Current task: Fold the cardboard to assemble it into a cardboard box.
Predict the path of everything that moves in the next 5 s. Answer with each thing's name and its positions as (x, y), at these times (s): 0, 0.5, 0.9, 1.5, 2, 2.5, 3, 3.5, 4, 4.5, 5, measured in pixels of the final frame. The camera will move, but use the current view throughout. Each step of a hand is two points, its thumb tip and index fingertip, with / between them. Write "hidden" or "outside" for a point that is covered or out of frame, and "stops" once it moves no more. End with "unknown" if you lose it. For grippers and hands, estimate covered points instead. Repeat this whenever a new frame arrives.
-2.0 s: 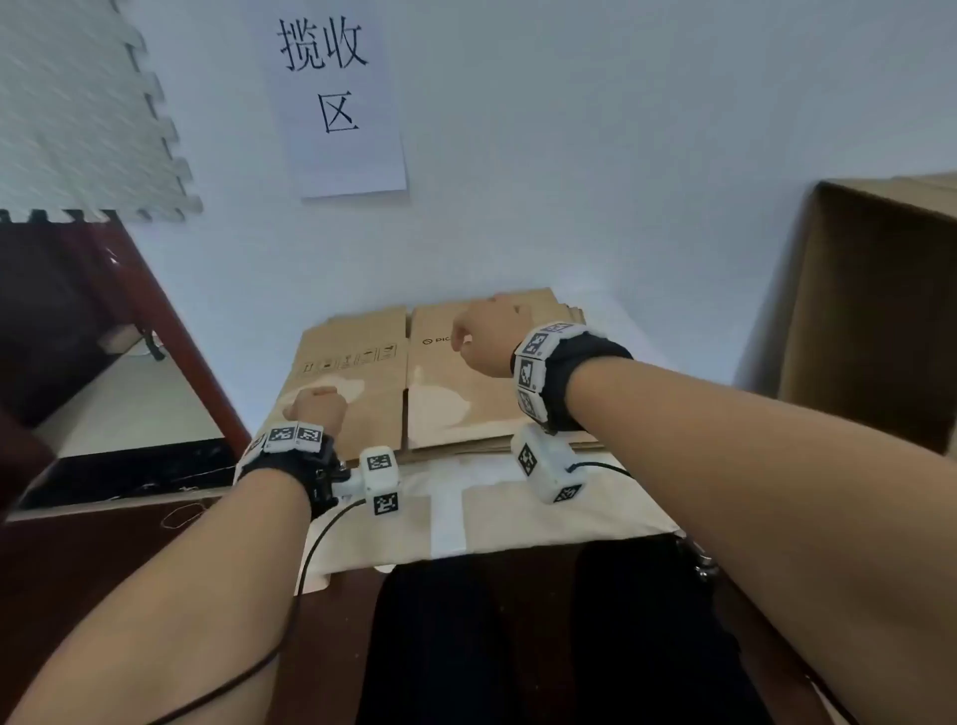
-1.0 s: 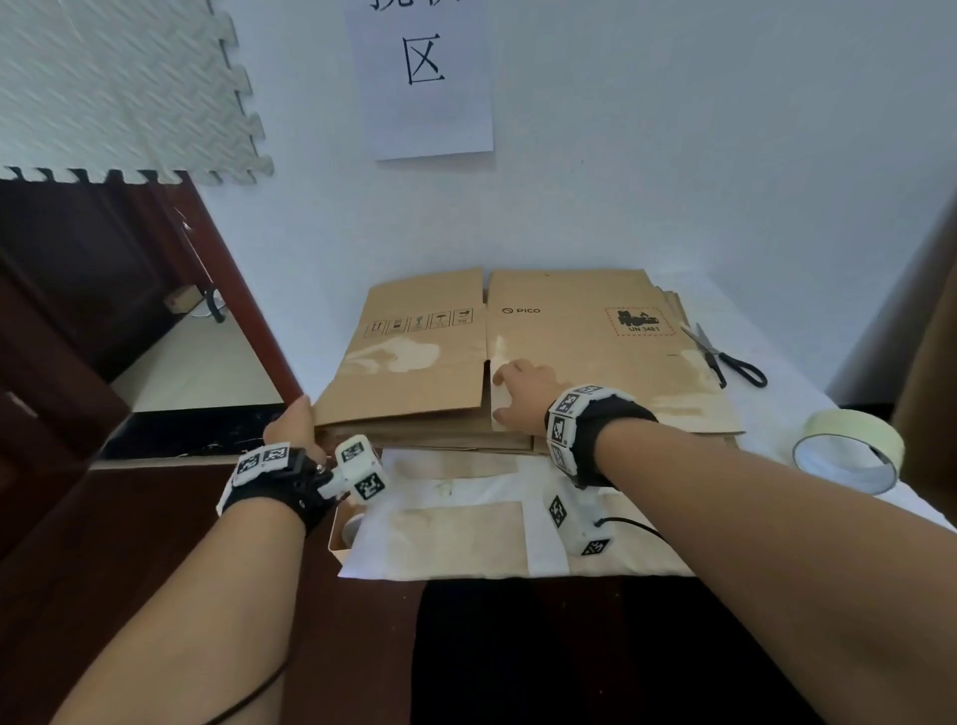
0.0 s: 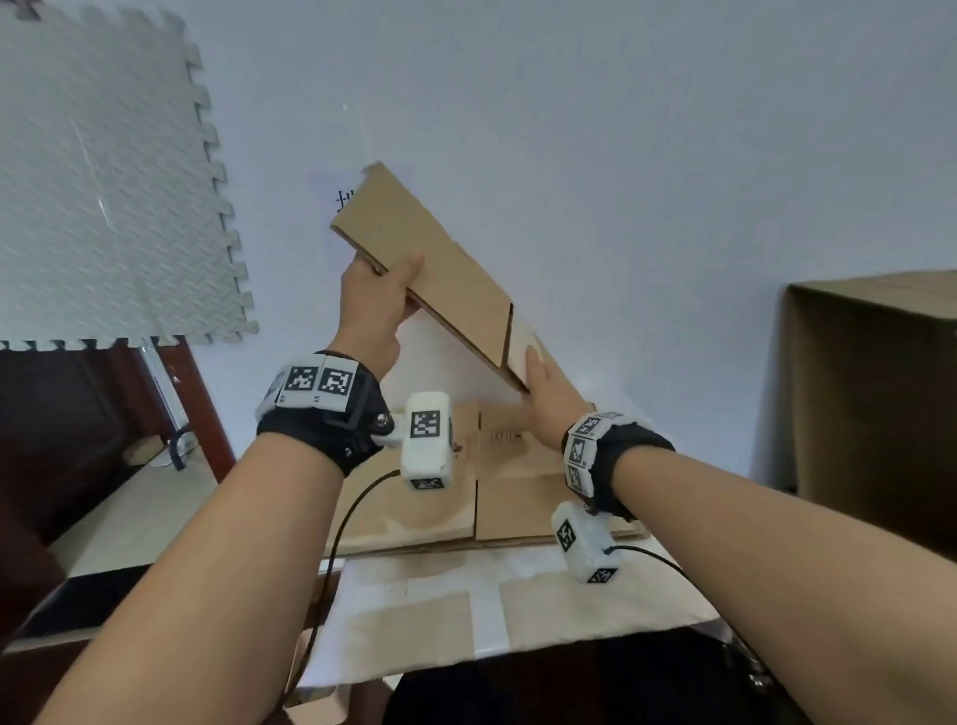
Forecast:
brown PICO cardboard box: (464, 299) (506, 264) (495, 286) (466, 298) (453, 276) (455, 264) (448, 263) (460, 269) (504, 247) (497, 312) (527, 385)
left hand: (421, 257)/(409, 241) (541, 236)/(535, 206) (522, 320)/(479, 299) (515, 321)/(480, 283) (453, 289)/(448, 288) (418, 234)/(420, 235) (459, 251)/(459, 254) (473, 272)/(470, 268) (492, 276)/(489, 276) (488, 303)/(490, 272) (522, 406)/(490, 398)
right hand: (526, 397)/(534, 347) (572, 354)/(564, 313) (549, 351)/(543, 314) (515, 365)/(508, 325) (525, 379)/(525, 313) (585, 262)/(557, 205) (546, 274)/(523, 221) (485, 289)/(507, 249) (505, 285)/(548, 251) (534, 302)/(540, 301) (556, 357)/(557, 326)

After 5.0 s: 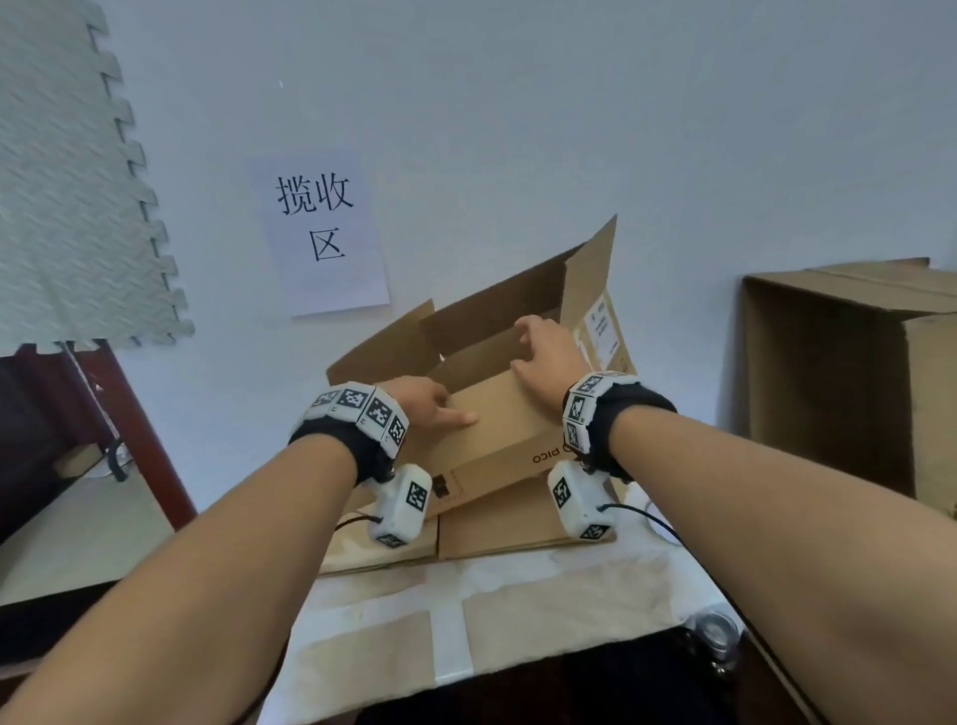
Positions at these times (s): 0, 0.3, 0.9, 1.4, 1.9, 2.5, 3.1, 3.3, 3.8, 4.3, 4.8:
brown PICO cardboard box: (486, 389) (473, 386) (432, 290) (368, 282) (364, 330) (408, 353) (402, 396) (397, 393) (396, 384) (393, 381) (396, 396)
left hand: (480, 413)/(447, 404) (473, 440)/(454, 411) (416, 293)/(403, 284) (395, 259)/(380, 246) (412, 299)/(398, 290) (420, 343)/(412, 332) (426, 389)/(405, 386) (432, 378)/(397, 388) (430, 373)/(400, 383) (431, 379)/(400, 381) (424, 410)/(411, 377)
right hand: (515, 358)/(517, 325) (517, 354)/(508, 328) (519, 310)/(562, 262) (509, 320)/(548, 272) (517, 281)/(542, 282) (564, 272)/(551, 313) (517, 293)/(519, 321) (511, 294)/(517, 315) (502, 296)/(513, 311) (472, 324)/(504, 292) (479, 332)/(495, 344)

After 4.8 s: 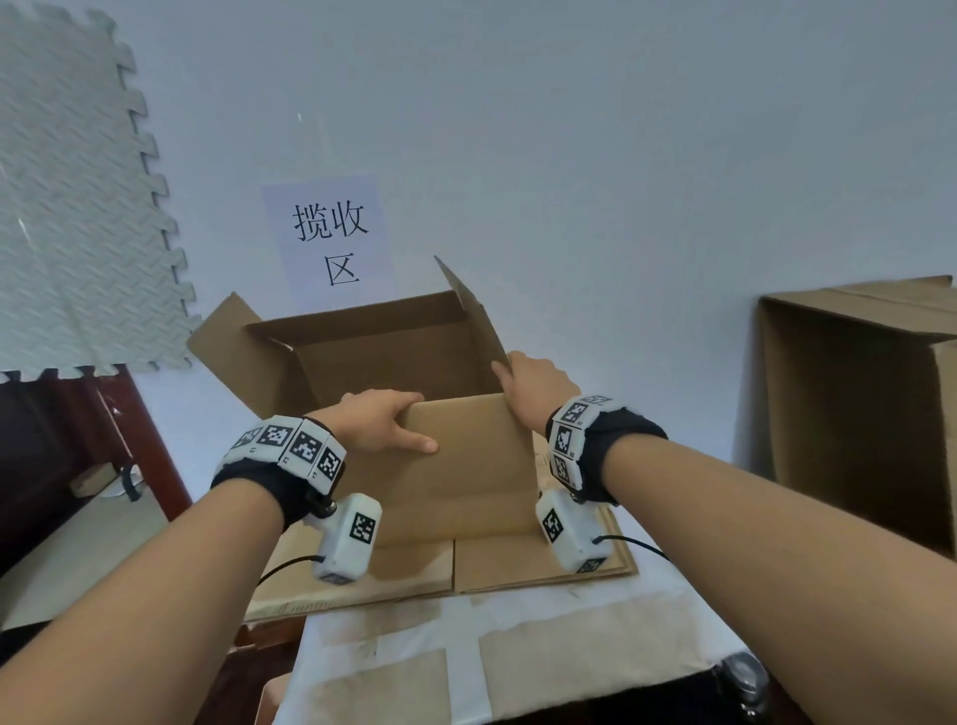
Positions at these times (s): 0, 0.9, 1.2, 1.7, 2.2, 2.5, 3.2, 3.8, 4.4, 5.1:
brown PICO cardboard box: (411, 426) (416, 428) (423, 416) (415, 417) (405, 456) (402, 467) (389, 457) (405, 412) (443, 418) (454, 419)
left hand: (440, 440)/(426, 406) (444, 431)/(423, 420) (458, 419)/(430, 414) (442, 410)/(411, 411) (450, 461)/(420, 457) (446, 480)/(416, 477) (439, 476)/(410, 475) (454, 416)/(418, 414) (496, 426)/(460, 420) (496, 419)/(460, 419)
right hand: (496, 360)/(511, 371) (475, 434)/(484, 406) (490, 425)/(492, 404) (461, 422)/(462, 399) (472, 470)/(470, 450) (463, 437)/(463, 431) (492, 402)/(510, 426) (546, 334)/(552, 366) (593, 333)/(594, 372) (572, 334)/(578, 347)

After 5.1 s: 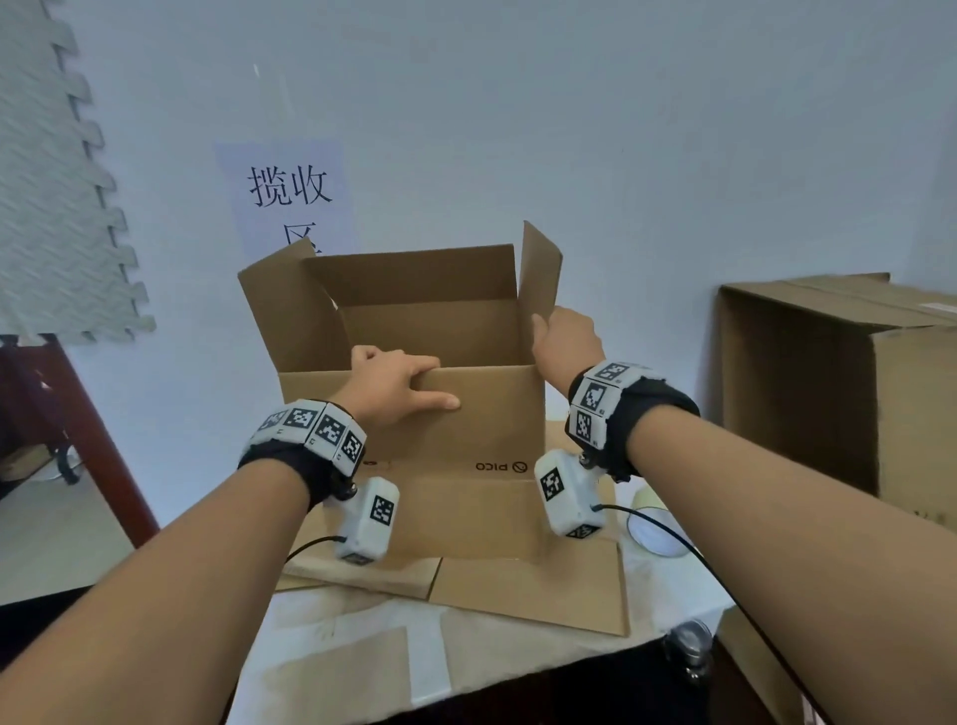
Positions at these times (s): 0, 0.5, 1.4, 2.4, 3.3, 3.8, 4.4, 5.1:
brown PICO cardboard box: (419, 396) (433, 414) (411, 438) (418, 452) (425, 456) (421, 448) (422, 456) (425, 456)
left hand: (462, 397)/(425, 396) (473, 434)/(450, 421) (438, 447)/(416, 446) (462, 458)/(449, 449) (463, 389)/(451, 415) (432, 342)/(411, 321) (388, 300)/(364, 347) (400, 316)/(376, 328)
right hand: (541, 311)/(547, 325) (541, 385)/(545, 397) (495, 389)/(504, 391) (491, 412)/(523, 413) (505, 433)/(535, 441) (510, 431)/(529, 440) (506, 424)/(508, 431) (477, 469)/(482, 434)

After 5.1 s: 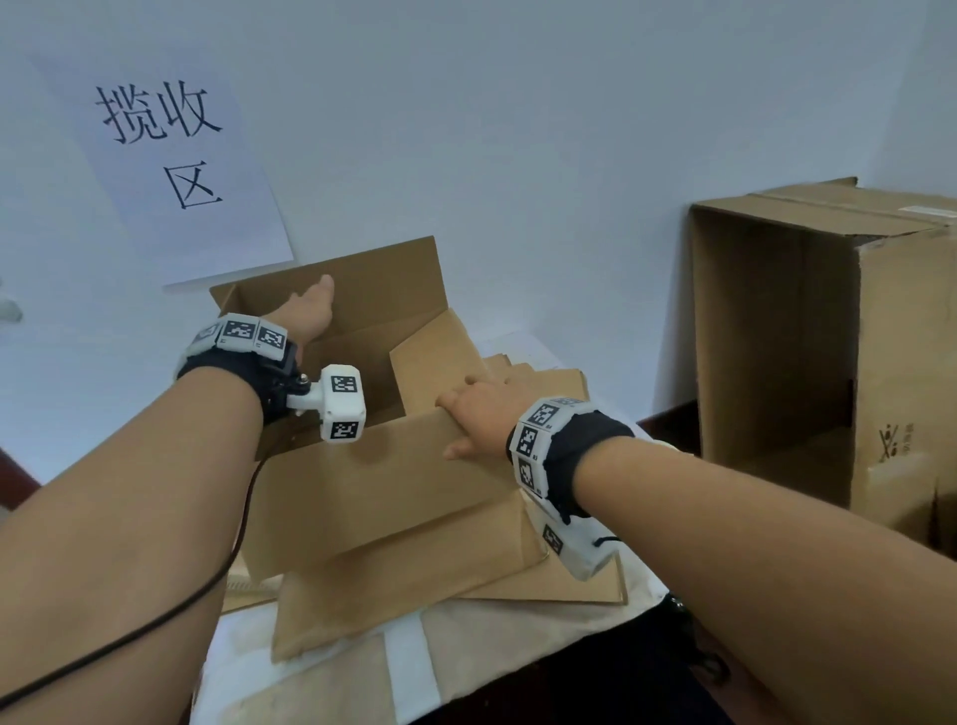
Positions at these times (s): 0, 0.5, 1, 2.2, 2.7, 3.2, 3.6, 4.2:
brown PICO cardboard box: (381, 441) (360, 444) (365, 452) (363, 453) (367, 450) (373, 442) stops
left hand: (327, 276)/(303, 293) (256, 345)/(245, 281) (172, 396)/(159, 348) (295, 493)/(280, 484) (296, 493)/(278, 487) (294, 491)/(289, 475) (293, 490)/(268, 472) (222, 387)/(162, 329)
right hand: (444, 451)/(445, 407) (446, 452)/(446, 415) (444, 451)/(446, 412) (337, 353)/(369, 370) (378, 310)/(386, 290) (364, 300)/(369, 261) (381, 300)/(375, 259) (393, 299)/(388, 261)

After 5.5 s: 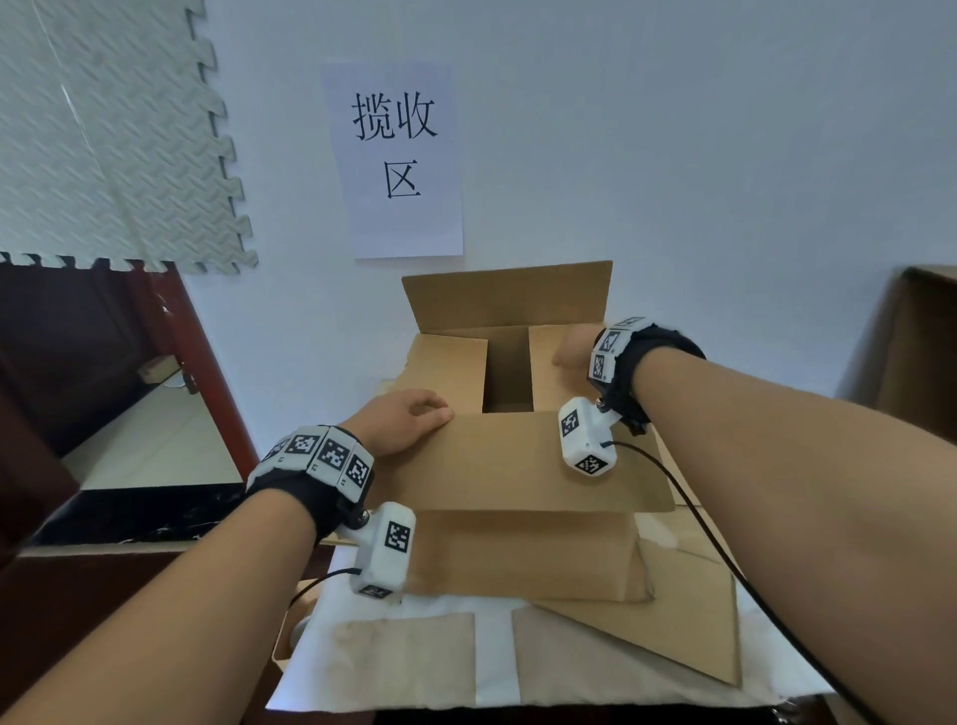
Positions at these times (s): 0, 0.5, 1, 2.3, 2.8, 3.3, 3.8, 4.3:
brown PICO cardboard box: (516, 441) (507, 449) (515, 459) (515, 451) (518, 465) (513, 455) (514, 458) (516, 466)
left hand: (451, 412)/(450, 412) (388, 421)/(426, 411) (373, 477)/(430, 417) (444, 391)/(455, 378) (452, 399)/(458, 383) (449, 409)/(455, 384) (433, 389)/(420, 365) (418, 384)/(413, 376)
right hand: (561, 350)/(570, 356) (639, 408)/(605, 405) (646, 442)/(633, 404) (626, 397)/(613, 384) (631, 388)/(608, 378) (549, 317)/(551, 288) (560, 367)/(576, 354) (601, 370)/(606, 368)

